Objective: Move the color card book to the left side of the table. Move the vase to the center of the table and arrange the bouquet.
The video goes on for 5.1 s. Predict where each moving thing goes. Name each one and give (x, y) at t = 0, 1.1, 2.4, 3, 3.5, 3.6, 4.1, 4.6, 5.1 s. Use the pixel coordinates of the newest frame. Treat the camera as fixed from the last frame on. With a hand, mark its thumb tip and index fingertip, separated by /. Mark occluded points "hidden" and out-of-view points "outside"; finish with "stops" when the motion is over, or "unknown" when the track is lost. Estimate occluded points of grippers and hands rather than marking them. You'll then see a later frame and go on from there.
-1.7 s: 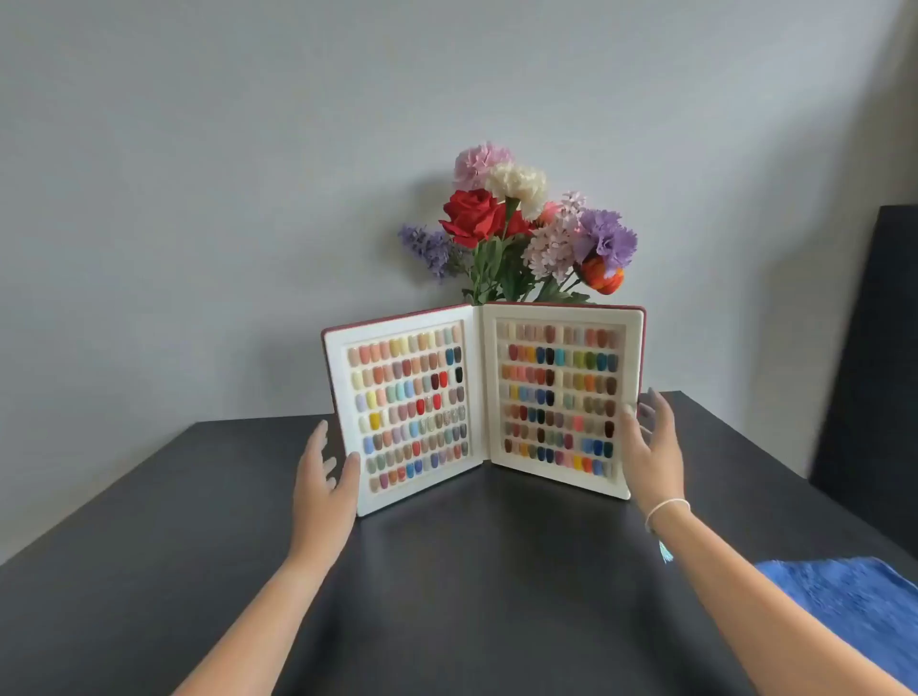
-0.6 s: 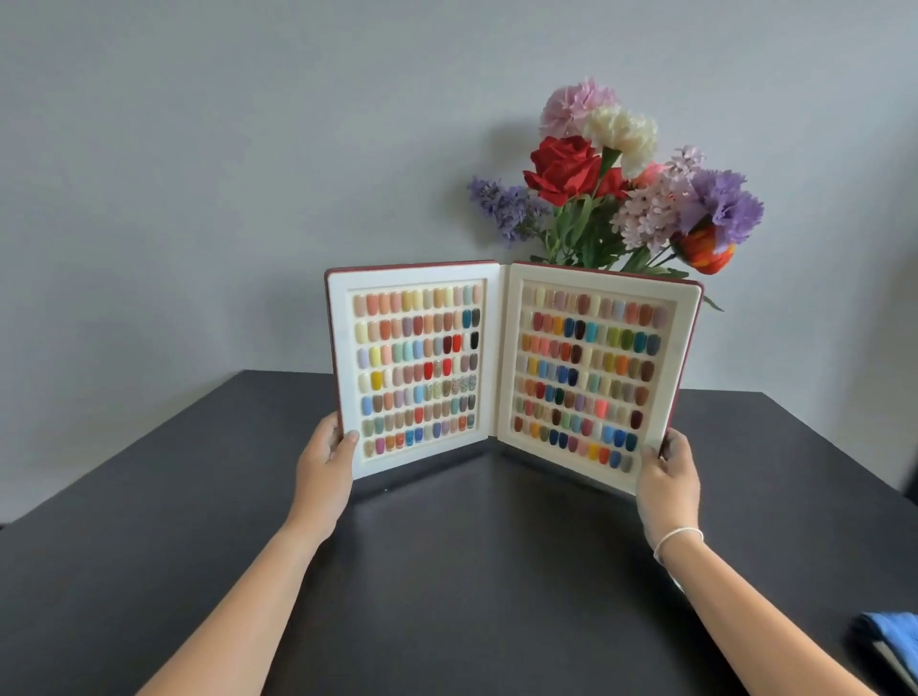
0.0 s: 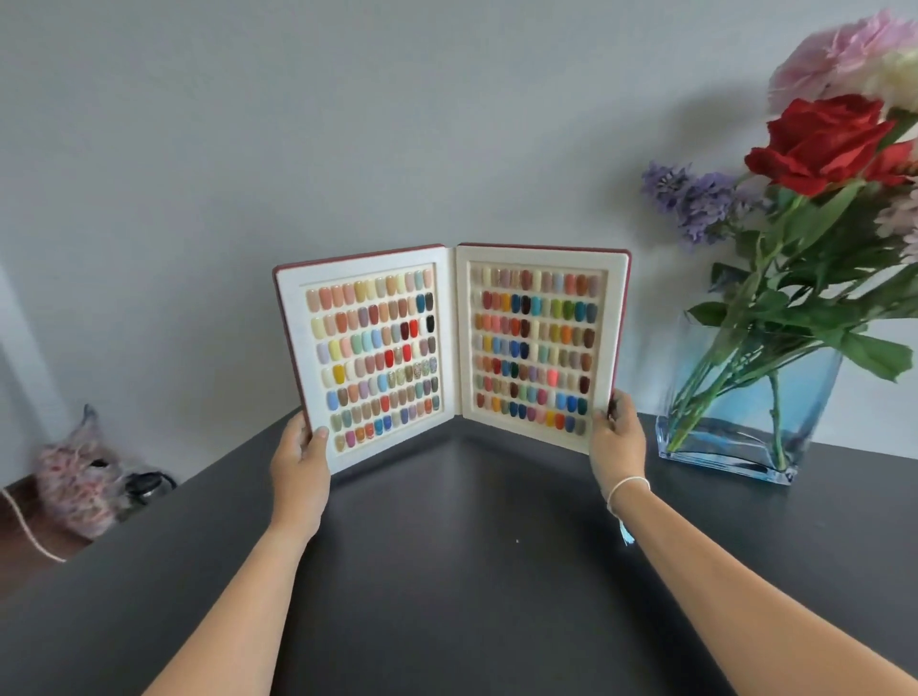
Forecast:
nail color card book: (456, 350) (445, 341) (422, 344) stops
bouquet of mixed flowers: (818, 194) (818, 194) (818, 194) (818, 194) (818, 194) (818, 194) (822, 207) (776, 197) (764, 227)
left hand: (326, 425)/(330, 404) (334, 408)/(334, 393) (399, 433)/(385, 397) (656, 406)/(647, 365) (779, 307)/(760, 284) (782, 296)/(754, 270) (765, 296)/(757, 310) (714, 272)/(714, 290) (698, 302)/(683, 331)
right hand: (593, 407)/(592, 391) (563, 385)/(569, 368) (729, 464)/(730, 432) (916, 435)/outside outside outside (868, 309)/(863, 313) (874, 274)/(861, 285) (868, 317)/(848, 328)

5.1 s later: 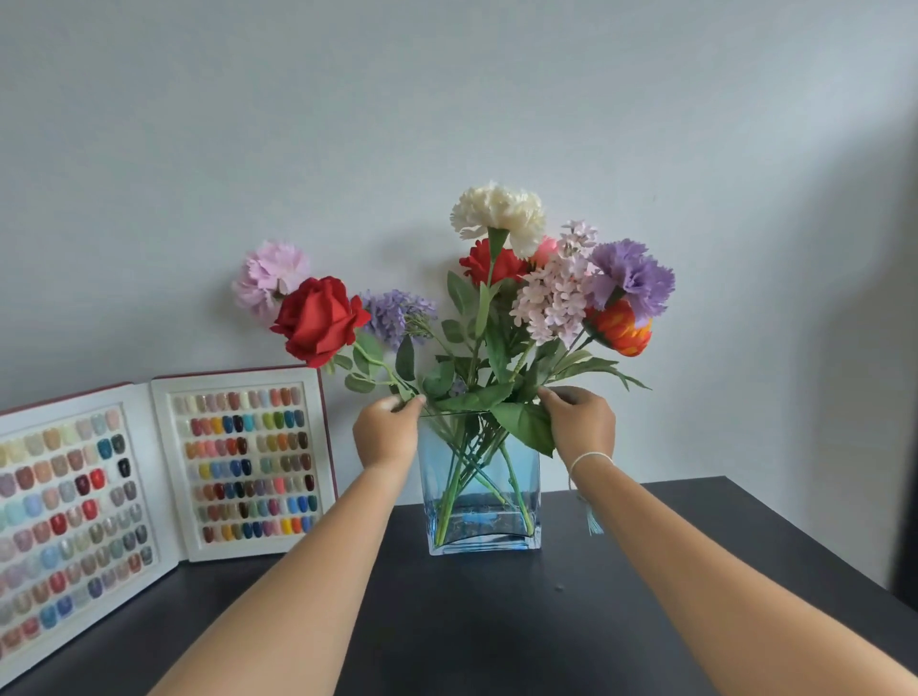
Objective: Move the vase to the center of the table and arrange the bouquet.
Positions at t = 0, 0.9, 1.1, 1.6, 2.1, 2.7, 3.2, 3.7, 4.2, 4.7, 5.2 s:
left hand: (421, 393)/(406, 427) (412, 397)/(415, 403) (411, 399)/(407, 402) (462, 343)/(469, 347) (474, 351)/(479, 364) (472, 353)/(474, 363) (462, 349)/(463, 364) (478, 356)/(477, 359) (524, 357)/(506, 353) (514, 366)/(492, 378) (505, 368)/(491, 392)
right hand: (543, 386)/(536, 397) (518, 370)/(509, 371) (522, 376)/(510, 374) (523, 376)/(514, 377) (527, 377)/(516, 379) (530, 376)/(519, 378) (530, 371)/(521, 371) (535, 377)/(524, 374) (552, 390)/(550, 381) (541, 388)/(540, 381) (562, 400)/(557, 396)

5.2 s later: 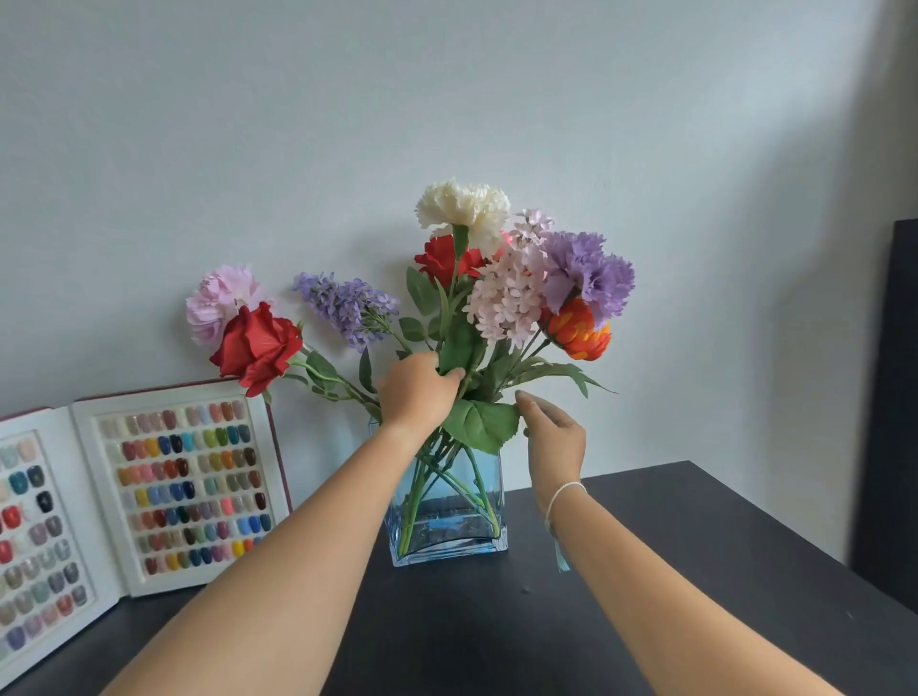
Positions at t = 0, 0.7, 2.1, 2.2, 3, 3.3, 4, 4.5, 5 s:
left hand: (460, 366)/(447, 392) (478, 360)/(470, 368) (457, 450)/(482, 416) (438, 442)/(474, 424) (413, 377)/(412, 364) (382, 349)/(386, 358) (364, 419)/(370, 414) (382, 446)/(389, 430) (392, 456)/(396, 424)
right hand: (520, 396)/(516, 392) (507, 378)/(505, 365) (569, 404)/(570, 383) (573, 410)/(567, 406) (523, 447)/(525, 409) (472, 460)/(482, 423) (534, 414)/(527, 407) (534, 428)/(526, 413) (522, 459)/(519, 426)

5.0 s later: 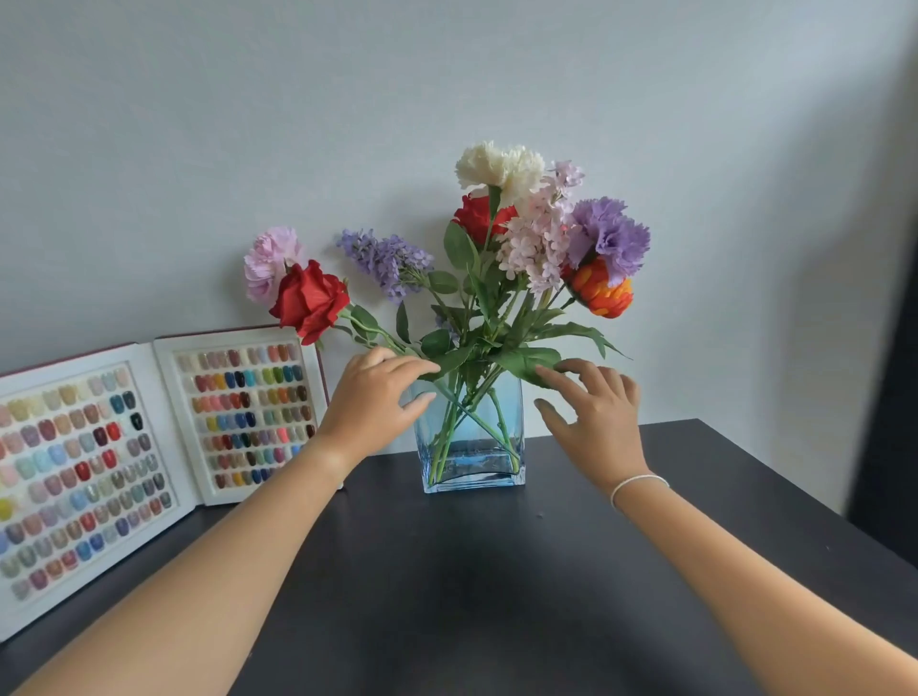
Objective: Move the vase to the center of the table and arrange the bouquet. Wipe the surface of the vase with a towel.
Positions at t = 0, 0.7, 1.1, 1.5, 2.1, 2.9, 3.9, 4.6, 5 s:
blue glass vase: (470, 429) (470, 429) (470, 429) (470, 429) (470, 429) (470, 429) (452, 440) (440, 447) (455, 447)
bouquet of mixed flowers: (470, 264) (467, 276) (467, 276) (467, 276) (467, 276) (467, 276) (437, 278) (429, 298) (434, 300)
blue towel: hidden outside outside outside (671, 633) (469, 486) (505, 437) (501, 456) (532, 422)
left hand: (430, 394)/(433, 367) (587, 540)/(590, 507) outside outside (599, 536)/(600, 530) (421, 435)/(428, 431) (413, 399)/(408, 394) (426, 420)/(413, 398) (429, 427)/(416, 403)
right hand: (543, 402)/(542, 374) (776, 549)/(748, 520) outside outside (714, 524)/(726, 508) (513, 422)/(503, 410) (484, 415)/(515, 375) (453, 449)/(470, 409) (503, 403)/(517, 369)

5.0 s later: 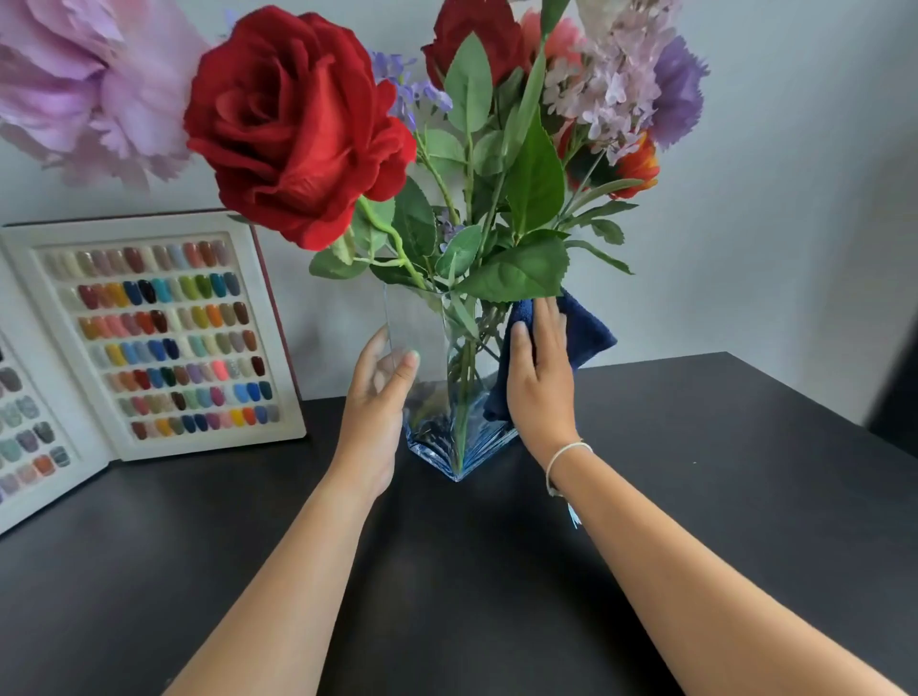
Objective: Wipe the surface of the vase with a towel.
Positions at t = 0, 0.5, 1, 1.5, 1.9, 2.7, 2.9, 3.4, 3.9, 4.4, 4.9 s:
bouquet of mixed flowers: (438, 132) (466, 122) (475, 125) (468, 126) (470, 124) (464, 127) (463, 133) (451, 150) (448, 180) (448, 184) (461, 196)
blue towel: (559, 347) (561, 339) (557, 342) (558, 364) (513, 374) (527, 434) (593, 397) (586, 411) (585, 411) (577, 421) (580, 417)
left hand: (421, 354)/(401, 322) (417, 358)/(395, 322) (418, 358)/(399, 328) (422, 357)/(398, 326) (426, 362)/(396, 315) (425, 362)/(393, 315) (424, 364)/(390, 316) (416, 364)/(386, 325) (415, 362)/(385, 322) (417, 362)/(386, 322) (451, 374)/(387, 317)
right hand: (519, 324)/(537, 279) (529, 321)/(535, 276) (532, 318)/(541, 273) (507, 357)/(524, 310) (473, 369)/(473, 315) (524, 422)/(487, 396) (623, 379)/(601, 334) (578, 384)/(549, 351) (526, 427)/(530, 409) (515, 445)/(509, 405) (529, 432)/(515, 402)

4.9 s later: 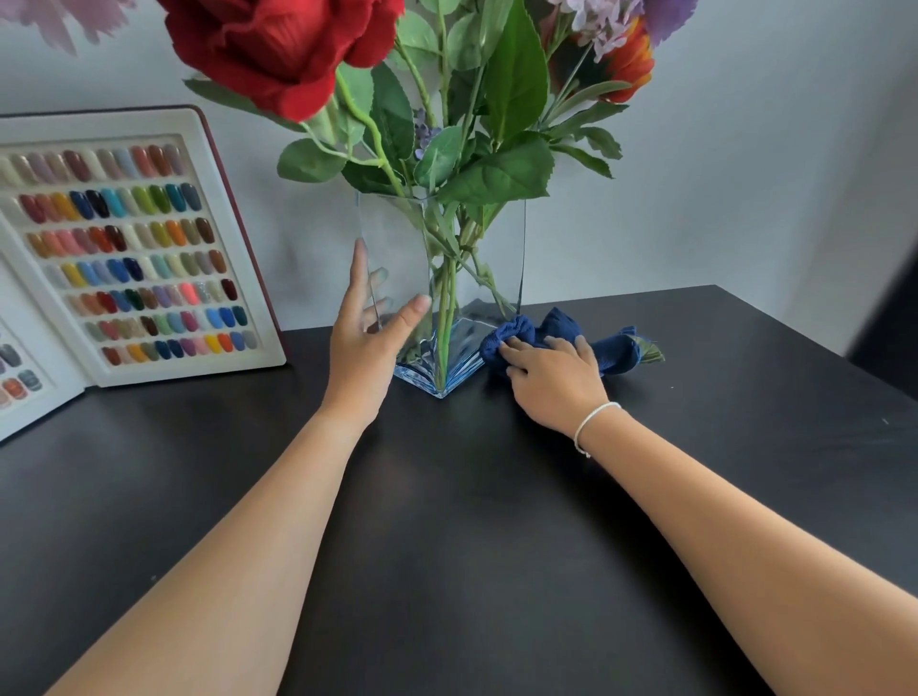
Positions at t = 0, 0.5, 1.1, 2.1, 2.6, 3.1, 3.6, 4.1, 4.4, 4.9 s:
blue towel: (562, 344) (571, 337) (532, 362) (500, 353) (457, 368) (511, 361) (573, 329) (513, 356) (528, 347) (569, 325)
left hand: (428, 295)/(361, 237) (439, 307)/(357, 239) (437, 305)/(359, 238) (428, 300)/(361, 240) (394, 284)/(360, 235) (404, 287)/(361, 233) (402, 280)/(363, 228) (403, 282)/(360, 231) (416, 290)/(358, 232) (414, 291)/(357, 232)
right hand: (511, 359)/(498, 331) (493, 348)/(512, 311) (466, 375)/(447, 369) (461, 382)/(438, 365) (456, 349)/(438, 329) (533, 322)/(527, 332) (526, 312)/(510, 300) (447, 388)/(422, 376) (474, 373)/(448, 361) (515, 345)/(491, 330)

